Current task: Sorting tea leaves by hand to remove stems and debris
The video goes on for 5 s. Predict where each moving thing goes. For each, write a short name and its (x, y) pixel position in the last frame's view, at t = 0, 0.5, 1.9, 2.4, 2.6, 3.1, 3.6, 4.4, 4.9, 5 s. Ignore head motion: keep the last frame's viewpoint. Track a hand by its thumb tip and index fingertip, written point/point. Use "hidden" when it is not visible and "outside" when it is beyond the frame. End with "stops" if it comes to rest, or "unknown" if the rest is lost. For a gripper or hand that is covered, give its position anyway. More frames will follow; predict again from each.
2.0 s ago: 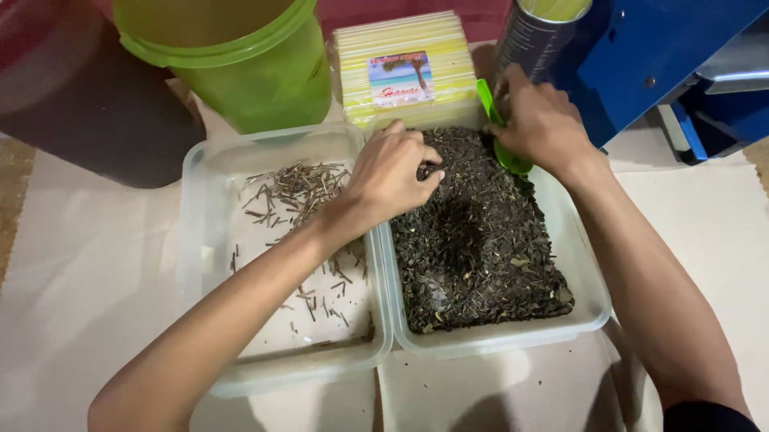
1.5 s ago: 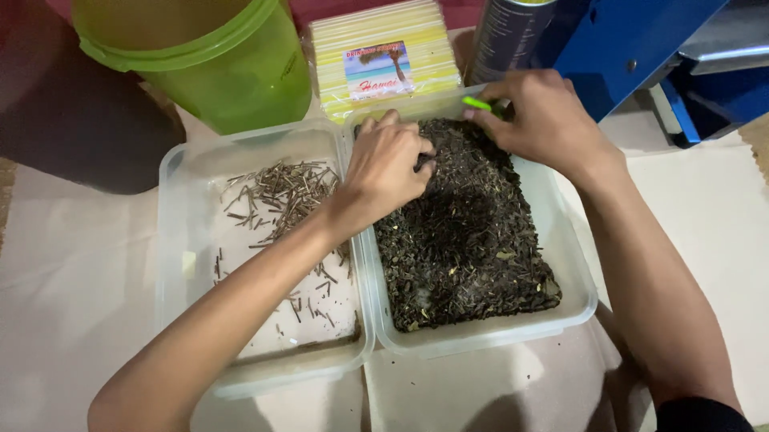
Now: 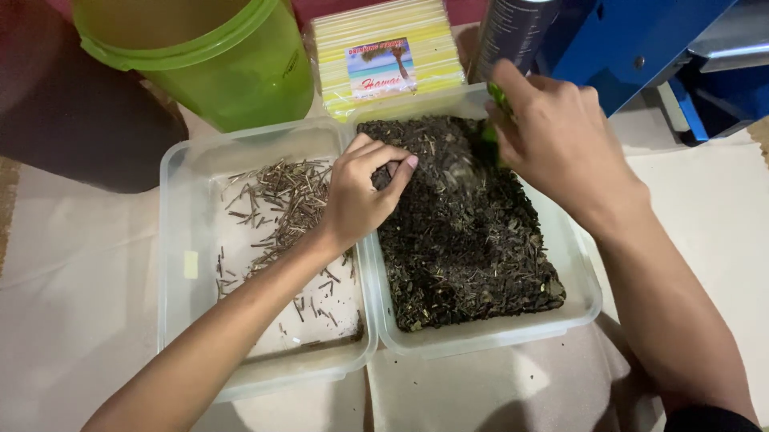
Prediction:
green plastic scoop: (494, 122) (528, 233) (537, 263) (491, 278) (482, 256) (460, 197) (506, 158) (504, 121) (513, 170) (505, 176)
left hand: (416, 161)/(414, 163) (416, 163)/(416, 164) (416, 161)/(411, 176) (414, 158)/(413, 174) (406, 154)/(413, 168) (402, 148)/(410, 161) (409, 156)/(411, 162) (422, 175)/(419, 166) (403, 165)/(398, 176) (399, 165)/(394, 178)
right hand: (496, 109)/(508, 95) (514, 225)/(528, 213) (553, 283)/(533, 257) (493, 290)/(487, 271) (487, 273)/(493, 258) (463, 211)/(468, 216) (514, 164)/(530, 155) (512, 113)/(524, 111) (513, 131)/(516, 123) (498, 157)/(503, 129)

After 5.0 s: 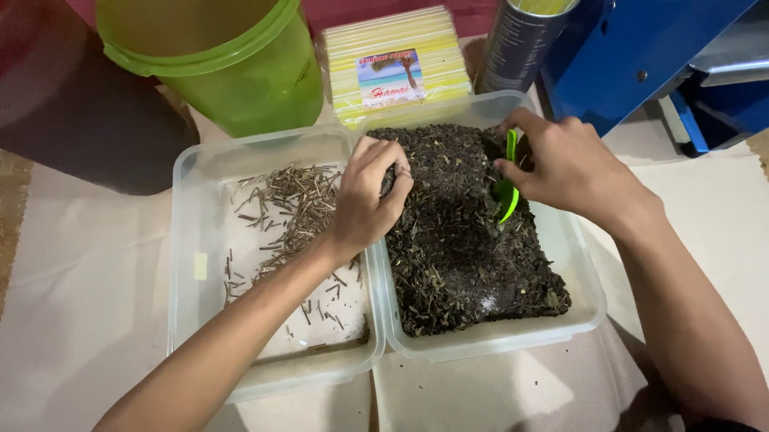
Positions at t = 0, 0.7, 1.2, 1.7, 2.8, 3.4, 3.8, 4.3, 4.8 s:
green plastic scoop: (509, 182) (492, 145) (488, 124) (486, 142) (499, 130) stops
left hand: (407, 170)/(402, 183) (404, 168)/(398, 185) (412, 162)/(414, 167) (417, 162)/(421, 158) (412, 162)/(424, 155) (424, 175)/(426, 162) (423, 176)/(426, 169) stops
right hand: (502, 164)/(506, 137) (491, 133)/(484, 112) (480, 132)/(471, 105) (472, 140)/(467, 125) (439, 203)/(444, 206) (460, 161)/(439, 155) (446, 171)/(438, 172) stops

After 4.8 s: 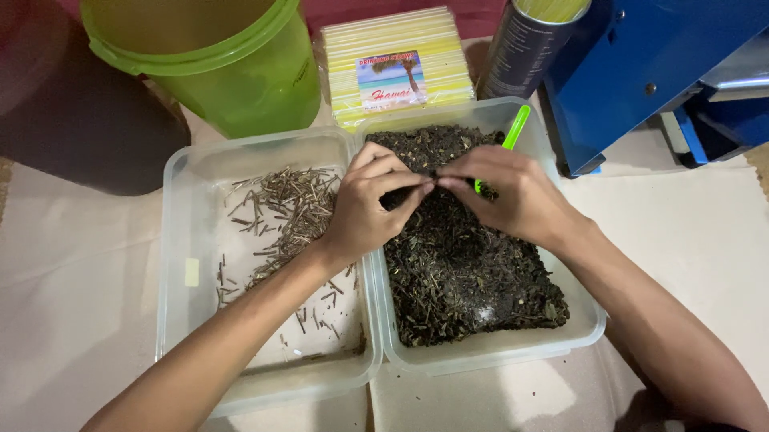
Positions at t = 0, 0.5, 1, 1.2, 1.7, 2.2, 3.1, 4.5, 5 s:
small bunch of tea stems: (434, 178) (430, 167) (405, 149) (412, 156) (424, 163) (436, 170) (437, 187) hidden (349, 82)
left hand: (427, 185)/(427, 183) (422, 173)/(420, 169) (401, 157)/(407, 159) (410, 161)/(413, 161) (391, 160)/(398, 171) (428, 183)/(427, 180) (428, 191)/(429, 187) (404, 158)/(408, 161) (346, 99)/(350, 92)
right hand: (447, 185)/(436, 184) (465, 215)/(469, 208) (471, 180)/(470, 177) (465, 179)/(459, 178) (456, 202)/(443, 199) (462, 175)/(456, 169) (447, 196)/(436, 191) (449, 196)/(430, 160) (406, 307)/(374, 175)

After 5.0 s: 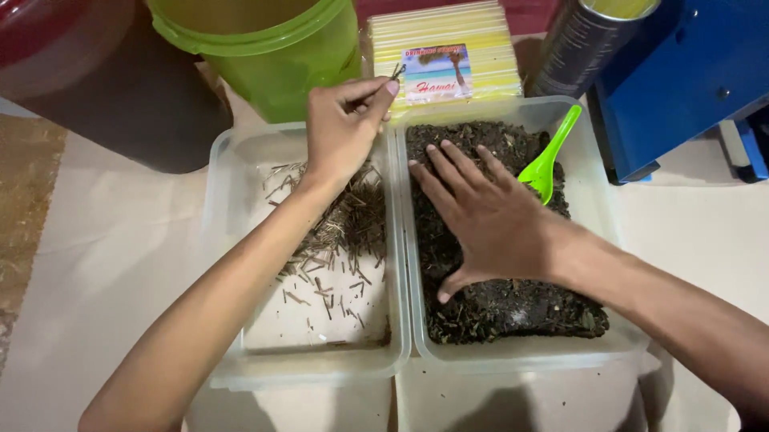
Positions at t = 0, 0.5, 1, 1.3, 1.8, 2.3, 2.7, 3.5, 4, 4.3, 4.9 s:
small bunch of tea stems: (398, 72) (430, 83) (435, 104) (448, 116) (452, 116) (455, 113) (454, 122) stops
left hand: (394, 88)/(396, 83) (426, 100)/(430, 92) (434, 120)/(436, 106) (439, 129)/(446, 116) (446, 130)/(457, 124) (452, 127)/(454, 119) (450, 131)/(449, 126) stops
right hand: (435, 304)/(415, 167) (449, 189)/(444, 163) (440, 183)/(431, 183) (485, 141)/(480, 136) (455, 171)/(445, 172) (481, 229)/(466, 227) (522, 129)/(520, 120) (474, 143)/(465, 132) (471, 150)/(462, 138) (473, 155)/(467, 146) (467, 147)/(450, 139)

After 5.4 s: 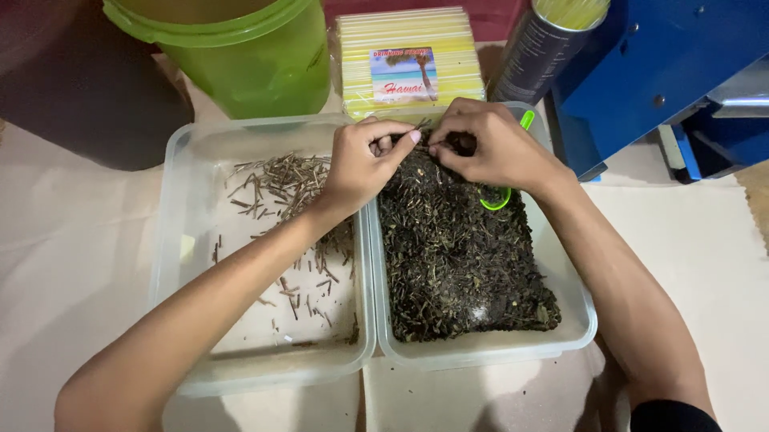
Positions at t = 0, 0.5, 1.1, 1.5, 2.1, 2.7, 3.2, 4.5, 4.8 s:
small bunch of tea stems: (422, 126) (425, 133) (426, 133) (425, 134) (427, 135) (418, 122) (422, 123) (427, 139) (425, 142)
left hand: (416, 137)/(421, 128) (416, 142)/(423, 130) (417, 142)/(423, 134) (418, 146)/(424, 141) (419, 144)/(423, 139) (415, 131)/(414, 132) (416, 133)/(417, 133) (423, 145)/(426, 143) (419, 147)/(426, 143)
right hand: (434, 156)/(435, 147) (433, 146)/(426, 139) (452, 190)/(446, 177) (438, 164)/(438, 156) (441, 146)/(434, 126) (438, 151)/(427, 140) (440, 159)/(436, 149) (439, 147)/(427, 130) (437, 148)/(426, 134)

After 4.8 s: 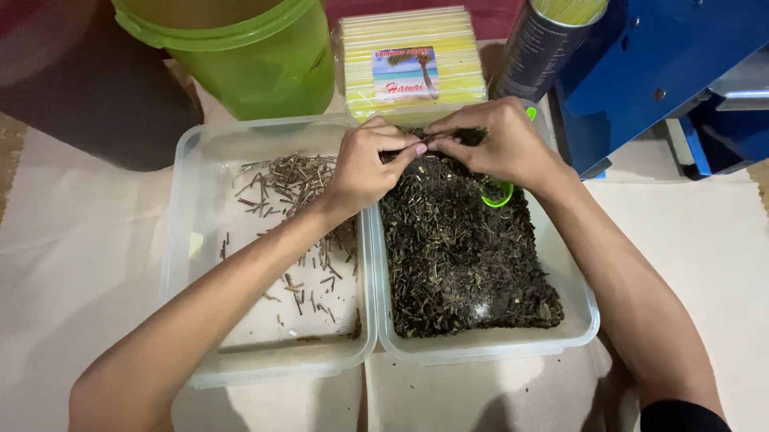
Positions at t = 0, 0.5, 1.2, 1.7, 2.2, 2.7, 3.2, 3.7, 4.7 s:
small bunch of tea stems: (424, 140) (425, 143) (362, 147) (316, 182) hidden hidden hidden hidden hidden
left hand: (418, 145)/(425, 142) (424, 150)/(427, 151) (367, 161)/(366, 145) (302, 186)/(318, 181) (400, 153)/(426, 129) (422, 130)/(417, 159) (419, 146)/(428, 125) (419, 152)/(423, 144) (424, 145)/(426, 140)
right hand: (436, 146)/(425, 132) (430, 156)/(424, 139) (367, 154)/(365, 147) (383, 151)/(347, 162) (480, 162)/(446, 163) (439, 185)/(438, 173) (433, 155)/(425, 148) (435, 151)/(422, 132) (431, 151)/(423, 131)

